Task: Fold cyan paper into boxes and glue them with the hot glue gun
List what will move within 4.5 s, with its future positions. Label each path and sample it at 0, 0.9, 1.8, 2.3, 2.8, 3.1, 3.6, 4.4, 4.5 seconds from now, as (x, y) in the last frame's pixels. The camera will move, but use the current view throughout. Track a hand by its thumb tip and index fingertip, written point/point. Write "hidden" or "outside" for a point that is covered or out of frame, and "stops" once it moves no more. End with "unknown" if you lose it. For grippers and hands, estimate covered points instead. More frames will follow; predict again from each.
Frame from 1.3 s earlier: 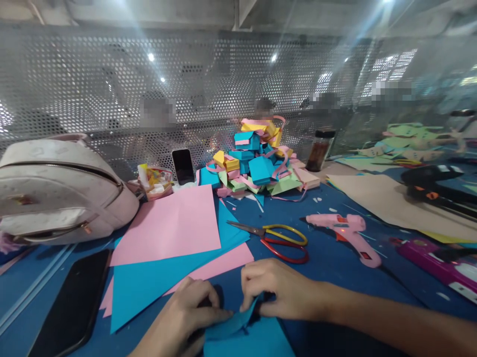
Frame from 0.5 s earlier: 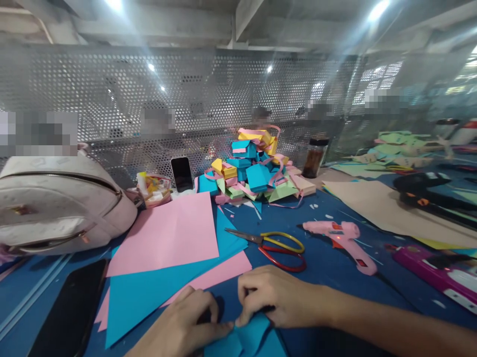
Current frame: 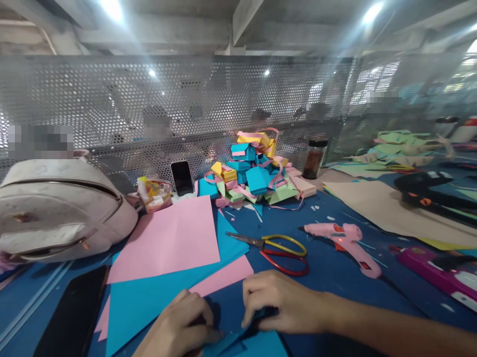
folded cyan paper box: (249, 343) (233, 324) (233, 322) (230, 314) (226, 313) (224, 309) (227, 307) (235, 320) (234, 319)
left hand: (211, 341)/(227, 339) (204, 310)/(206, 310) (191, 310)/(213, 317) (198, 313)/(215, 287) (199, 313)/(217, 285) outside/(222, 285) (203, 314)/(206, 299) outside/(222, 297) (222, 351)/(221, 297)
right hand: (256, 330)/(245, 329) (246, 310)/(251, 303) (257, 289)/(246, 301) (253, 292)/(240, 290) (249, 328)/(230, 284) (246, 307)/(231, 280) (247, 300)/(234, 276) (247, 318)/(230, 292) (248, 306)/(231, 291)

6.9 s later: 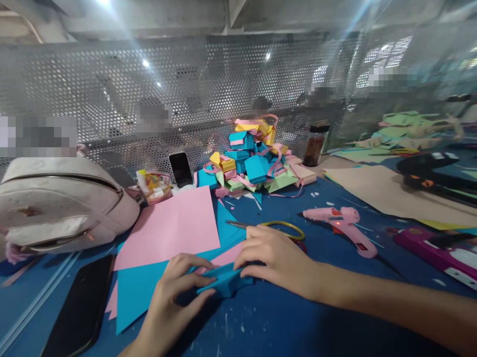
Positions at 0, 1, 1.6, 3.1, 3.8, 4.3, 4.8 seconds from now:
folded cyan paper box: (225, 281) (223, 283) (225, 282) (228, 306) (220, 311) (219, 305) (210, 296)
left hand: (212, 287)/(217, 286) (219, 286)/(223, 296) (203, 289)/(205, 300) outside/(230, 310) (224, 356)/(208, 259) (214, 298)/(215, 262) (208, 257)/(221, 260)
right hand: (239, 274)/(237, 271) (232, 283)/(233, 281) (240, 272)/(245, 276) (237, 257)/(233, 263) (238, 294)/(229, 294) (239, 310)/(229, 301) (240, 307)/(221, 304)

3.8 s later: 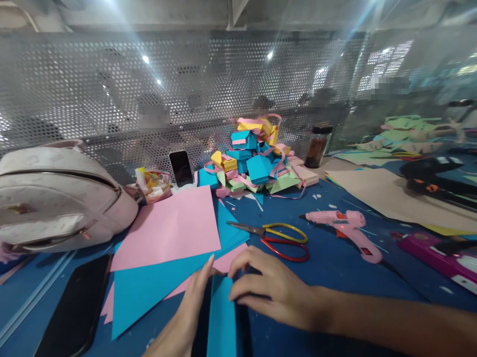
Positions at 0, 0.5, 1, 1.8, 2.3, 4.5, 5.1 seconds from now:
folded cyan paper box: (222, 317) (220, 310) (211, 301) (207, 309) (242, 349) (252, 315) (251, 312)
left hand: outside/(209, 262) (214, 301)/(215, 264) (208, 259)/(221, 262) (213, 273)/(221, 247) outside/(239, 287) (226, 330)/(237, 300) (226, 334)/(239, 310)
right hand: (241, 300)/(232, 300) (242, 318)/(231, 308) (244, 315)/(223, 310) (240, 321)/(218, 284) (244, 277)/(235, 285) (243, 288)/(240, 289) (242, 291)/(238, 292)

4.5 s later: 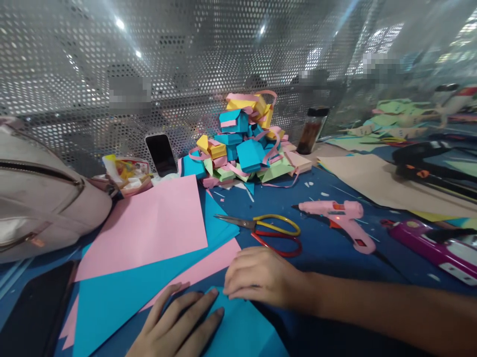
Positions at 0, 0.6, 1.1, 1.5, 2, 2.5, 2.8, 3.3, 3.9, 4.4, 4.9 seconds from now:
folded cyan paper box: (240, 329) (238, 325) (238, 322) (240, 325) (241, 344) (232, 356) (212, 354) (214, 342) (211, 329) (211, 326) (214, 328)
left hand: (209, 355)/(223, 310) outside/(225, 323) unknown
right hand: (229, 299)/(226, 297) (229, 301)/(224, 301) (231, 296)/(226, 298) (229, 298)/(218, 290) (248, 307)/(241, 300) (227, 309)/(233, 299) (230, 307)/(221, 308) (227, 309)/(195, 292) (221, 311)/(226, 307) (218, 310)/(197, 307) (230, 283)/(214, 282)

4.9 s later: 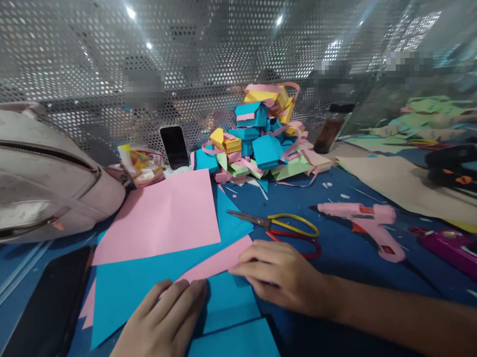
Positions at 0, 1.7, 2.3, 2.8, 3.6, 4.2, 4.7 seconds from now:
folded cyan paper box: (233, 322) (232, 326) (230, 342) outside outside outside outside
right hand: (248, 279)/(231, 276) (242, 294)/(241, 291) (241, 295)/(240, 290) (242, 310)/(239, 302) (243, 309)/(245, 306) (271, 300)/(253, 325) (264, 343)/(253, 332)

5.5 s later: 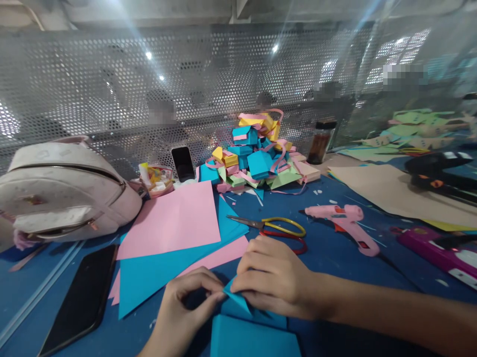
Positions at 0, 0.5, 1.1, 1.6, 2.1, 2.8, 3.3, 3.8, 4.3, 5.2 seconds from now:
folded cyan paper box: (252, 324) (250, 328) (244, 322) (247, 321) (252, 324) (245, 316) (250, 312) (234, 308) (215, 286) (217, 295)
pink hot glue gun: (344, 219) (344, 219) (344, 219) (344, 219) (344, 219) (344, 219) (344, 219) (344, 219) (344, 219) (278, 243)
left hand: (227, 289)/(227, 301) (228, 290)/(229, 297) (223, 283)/(225, 291) (226, 286)/(228, 296) (228, 290)/(230, 303) (218, 277)/(216, 293) (222, 281)/(216, 295) (209, 271)/(211, 281) (192, 263)/(192, 272) (190, 272)/(197, 271)
right hand: (240, 292)/(233, 290) (240, 291)/(234, 291) (244, 281)/(232, 284) (234, 293)/(233, 281) (231, 293)/(234, 288) (234, 265)/(235, 261) (235, 271)/(238, 266) (236, 292)/(224, 285) (376, 241)/(374, 244) (276, 264)/(275, 268)

